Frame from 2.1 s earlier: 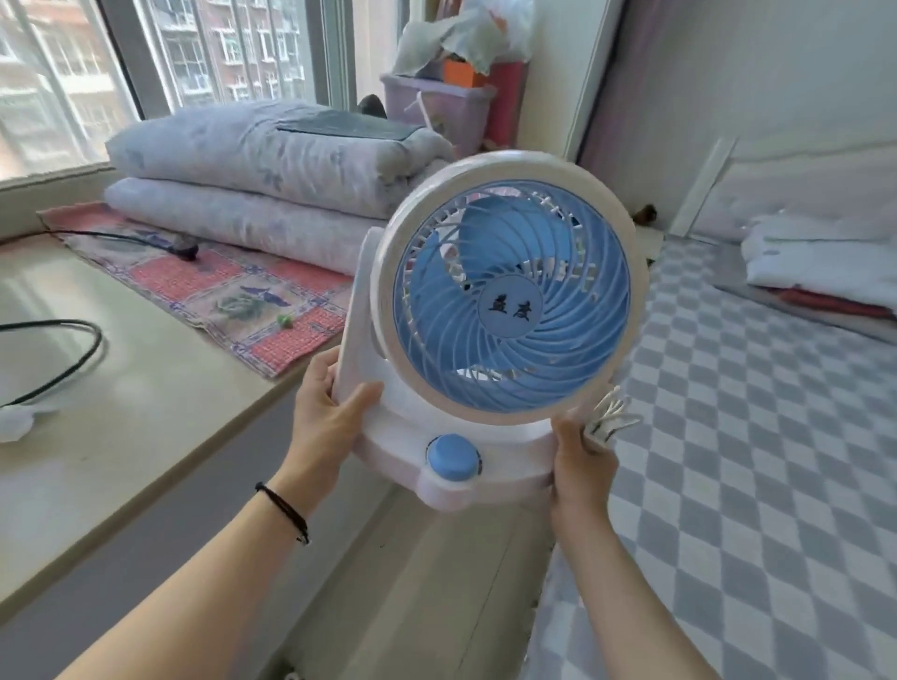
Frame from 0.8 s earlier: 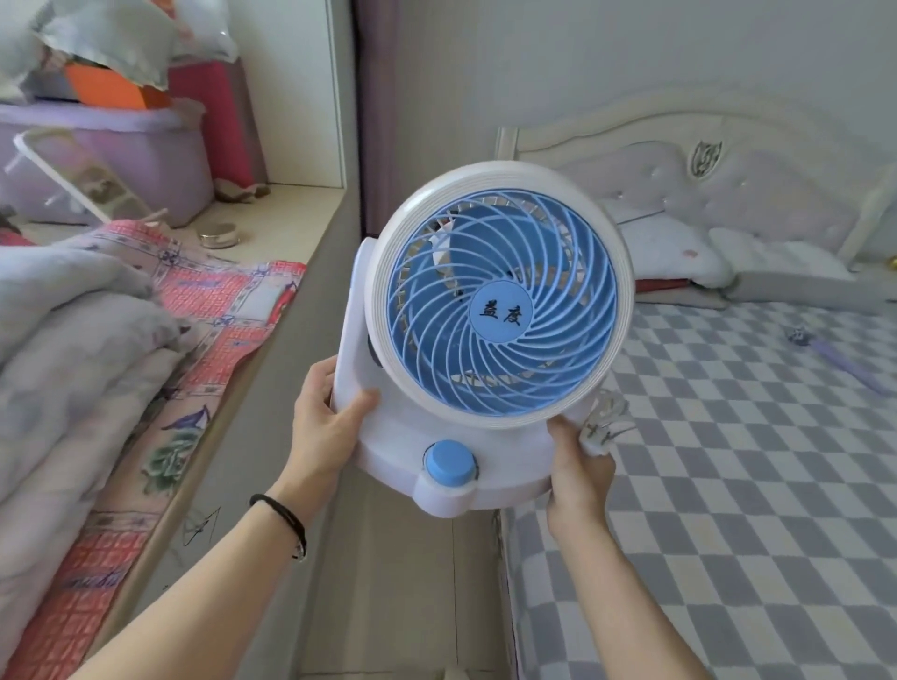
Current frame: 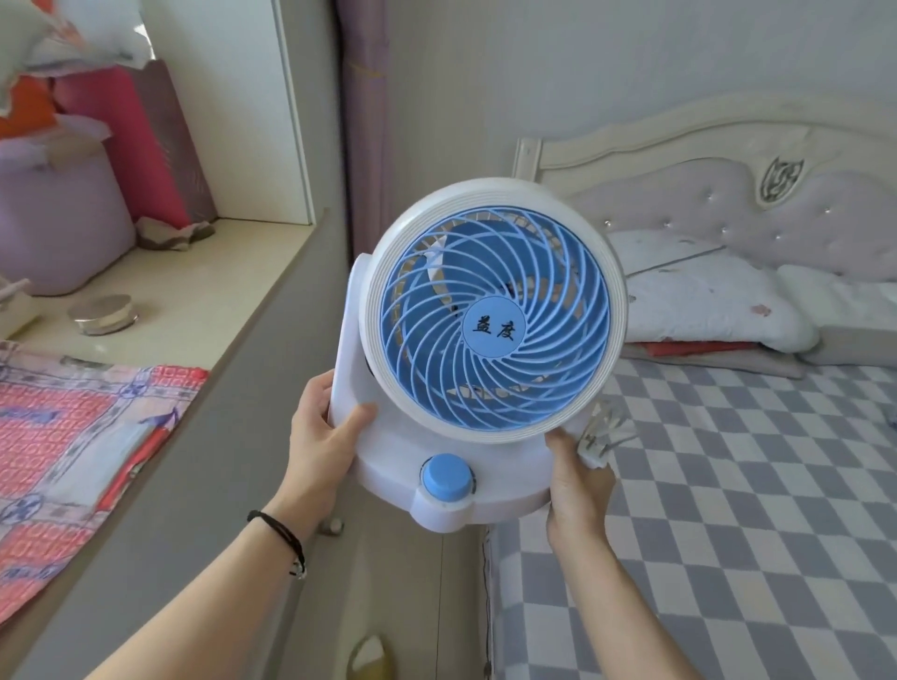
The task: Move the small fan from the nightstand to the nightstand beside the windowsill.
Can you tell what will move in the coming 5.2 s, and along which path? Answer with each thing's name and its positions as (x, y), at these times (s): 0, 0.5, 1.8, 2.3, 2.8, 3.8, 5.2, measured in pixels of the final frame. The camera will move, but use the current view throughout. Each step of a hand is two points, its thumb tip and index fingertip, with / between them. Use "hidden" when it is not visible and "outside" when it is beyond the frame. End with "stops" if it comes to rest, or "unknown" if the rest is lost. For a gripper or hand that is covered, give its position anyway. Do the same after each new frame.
small white and blue fan: (479, 353) (458, 251) (449, 175) (450, 189) (450, 211) (435, 254) (439, 260)
white power cord: (603, 435) (534, 299) (496, 188) (495, 201) (492, 223) (473, 279) (453, 346)
left hand: (378, 397)/(356, 371) (382, 272)/(371, 254) (408, 183)/(398, 181) (416, 199)/(404, 198) (413, 222)/(405, 215) (405, 267)/(405, 267) (409, 277)/(404, 273)
right hand: (537, 425)/(554, 423) (501, 307)/(508, 309) (477, 204)/(480, 205) (477, 215)/(482, 217) (475, 234)/(481, 234) (464, 279)/(467, 279) (461, 294)/(462, 297)

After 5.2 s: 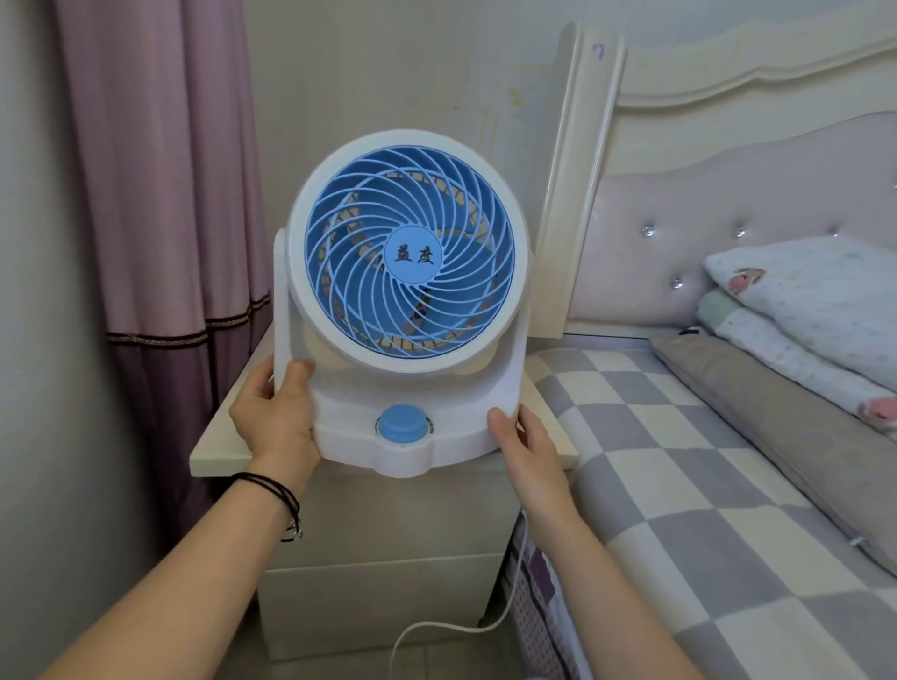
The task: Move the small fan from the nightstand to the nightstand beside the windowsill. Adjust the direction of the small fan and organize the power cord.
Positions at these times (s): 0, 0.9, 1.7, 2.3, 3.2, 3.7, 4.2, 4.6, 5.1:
small white and blue fan: (406, 301) (408, 318) (420, 301) (430, 307) (425, 308) (405, 291) (369, 292) (367, 294) (381, 297)
white power cord: (493, 624) (493, 624) (452, 618) (385, 617) (442, 612) (442, 612) (442, 612) (442, 612) (494, 507)
left hand: (308, 362)/(292, 349) (320, 382)/(257, 358) (393, 452)/(394, 400) (404, 470)/(408, 415) (391, 434)/(396, 436) (339, 399)/(340, 412) (345, 356)/(320, 348) (381, 377)/(346, 362) (365, 400)/(358, 384)
right hand: (488, 407)/(484, 415) (502, 434)/(509, 425) (441, 498)/(433, 474) (417, 457)/(424, 448) (453, 441)/(424, 470) (472, 387)/(471, 363) (362, 398)/(413, 376) (450, 437)/(467, 426) (508, 363)/(501, 355)

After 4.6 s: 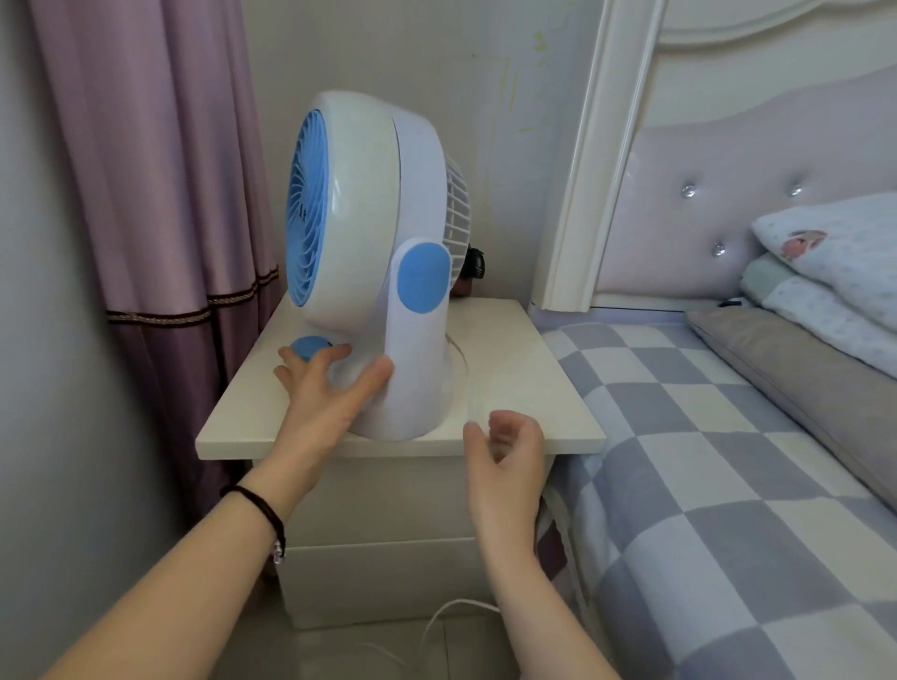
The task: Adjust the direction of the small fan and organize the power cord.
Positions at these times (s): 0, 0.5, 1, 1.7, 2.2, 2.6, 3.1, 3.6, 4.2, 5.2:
small white and blue fan: (376, 266) (393, 275) stops
white power cord: (462, 603) (515, 516) (546, 448) (445, 164) (385, 200) (380, 161) outside (396, 34) (528, 26) outside
left hand: (391, 357)/(356, 340) (374, 382)/(366, 365) (529, 481)/(552, 475) (378, 231)/(396, 244) (380, 246)/(397, 265) (341, 230)/(353, 256) (324, 131)/(334, 152) (364, 290)/(364, 295) (296, 330)/(324, 326) outside
right hand: (467, 421)/(486, 409) (531, 341)/(524, 332) (565, 316)/(564, 311) (574, 196)/(564, 213) (404, 197)/(420, 11) (484, 158)/(471, 195) (382, 228)/(352, 257) (374, 60)/(352, 86) outside/(511, 15) outside

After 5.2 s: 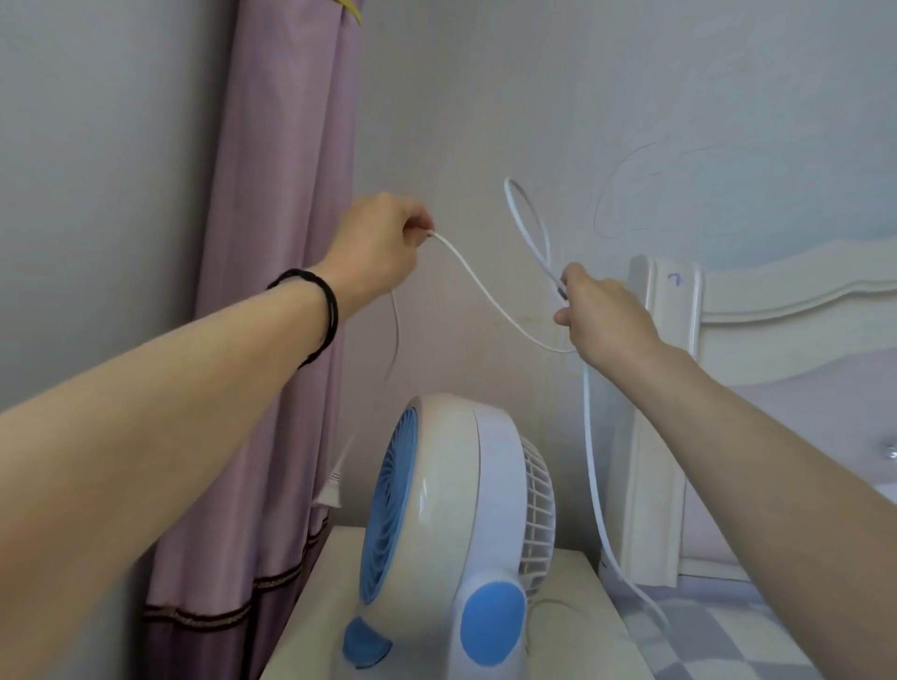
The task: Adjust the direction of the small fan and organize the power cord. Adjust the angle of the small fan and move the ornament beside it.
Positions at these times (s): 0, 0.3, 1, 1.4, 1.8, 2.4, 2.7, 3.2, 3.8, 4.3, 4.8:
small white and blue fan: (451, 568) (451, 568) (451, 568) (451, 568) (451, 568) (451, 568) (446, 551) (487, 550) (493, 540) (505, 538) (507, 544)
white power cord: (533, 334) (486, 311) (421, 398) (584, 523) (584, 523) (584, 523) (584, 523) hidden hidden hidden hidden
left hand: (417, 224)/(429, 221) (415, 265)/(421, 257) (391, 361)/(394, 352) (412, 372)/(405, 360) (424, 358)/(433, 367) (351, 576)/(377, 589) (388, 668)/(387, 611) outside/(424, 671) (418, 653)/(380, 578) outside/(375, 580) (423, 660)/(381, 567)
right hand: (583, 306)/(569, 291) (544, 330)/(524, 326) (458, 391)/(445, 393) (444, 392)/(436, 379) (510, 398)/(498, 389) outside/(518, 639) outside/(497, 671) outside/(618, 679) outside outside/(588, 647) outside/(585, 678)

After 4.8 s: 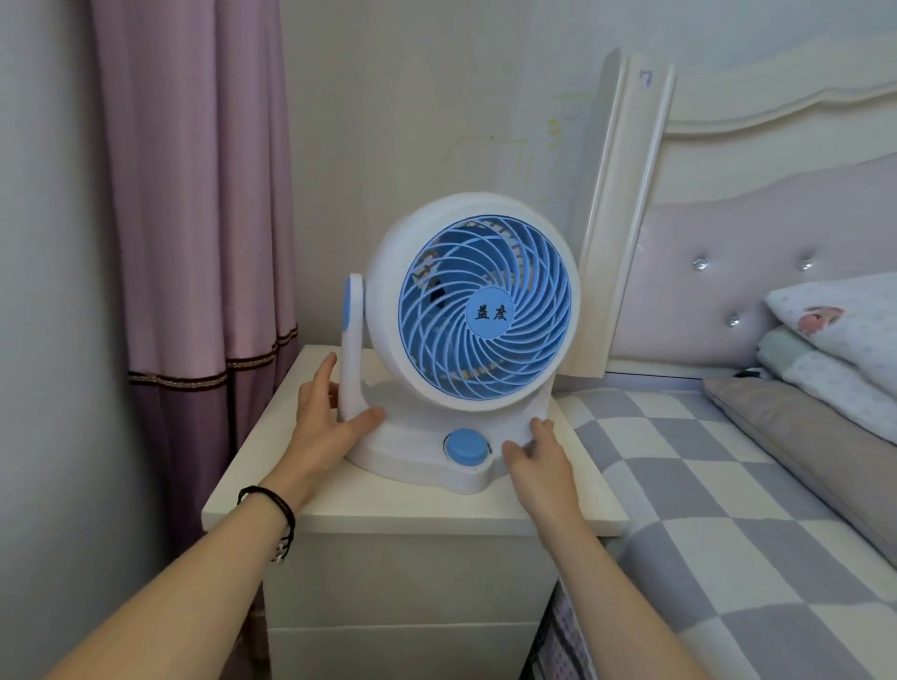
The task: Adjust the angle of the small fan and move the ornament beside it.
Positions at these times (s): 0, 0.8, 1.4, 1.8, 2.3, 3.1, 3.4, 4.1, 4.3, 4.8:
small white and blue fan: (461, 341) (449, 340) (382, 328) (377, 326) (387, 328) (389, 326) (383, 328) (374, 324) stops
left hand: (385, 406)/(346, 351) (397, 436)/(367, 401) (327, 400)/(292, 373) (323, 395)/(288, 366) (356, 399)/(304, 380) (356, 399)/(301, 389) (354, 396)/(298, 391) (346, 393)/(291, 390) stops
right hand: (505, 441)/(518, 426) (476, 442)/(504, 405) (410, 424)/(437, 390) (431, 392)/(452, 373) (425, 359)/(429, 345) (414, 365)/(409, 353) (415, 362)/(406, 351) (409, 364)/(411, 348) (409, 363)/(413, 350) (411, 366)/(417, 352)

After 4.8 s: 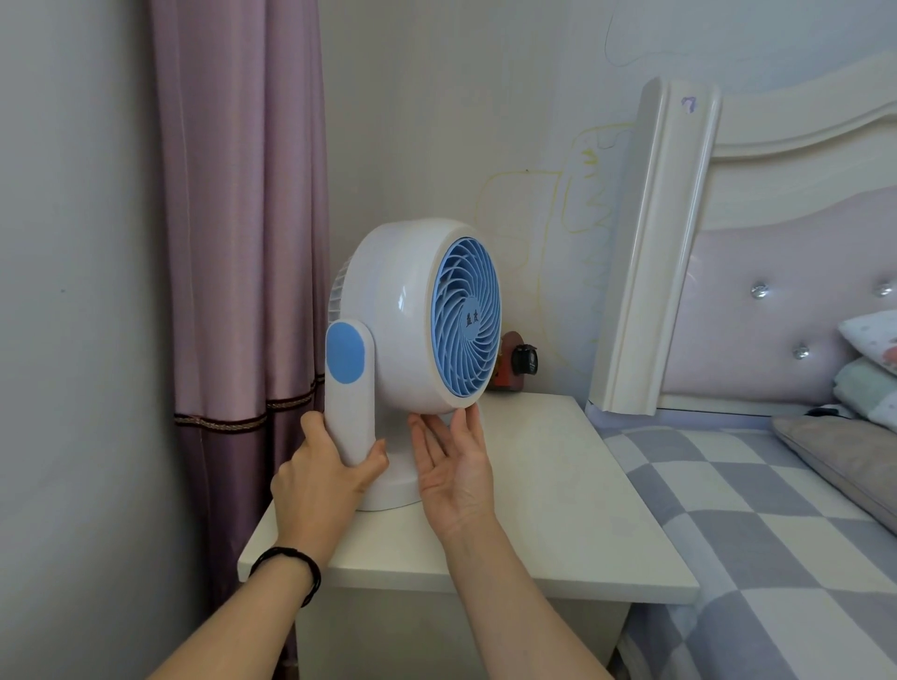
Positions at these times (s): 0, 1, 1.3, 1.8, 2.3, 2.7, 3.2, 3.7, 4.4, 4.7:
figurine ornament with red-brown base: (510, 362) (510, 362) (510, 362) (510, 362) (510, 362) (510, 362) (502, 363) (505, 369) (532, 366) (567, 362)
left hand: (381, 436)/(327, 435) (380, 435)/(327, 432) (380, 434)/(328, 434) (366, 434)/(324, 421) (381, 433)/(336, 377) (486, 498)/(483, 443) (476, 477)/(469, 424) stops
right hand: (450, 407)/(455, 391) (461, 408)/(461, 389) (478, 407)/(473, 395) (449, 424)/(478, 372) (480, 425)/(516, 375) (549, 396)/(566, 371) (494, 361)/(505, 346) (517, 361)/(520, 341) (553, 398)/(547, 393) (550, 414)/(557, 409)

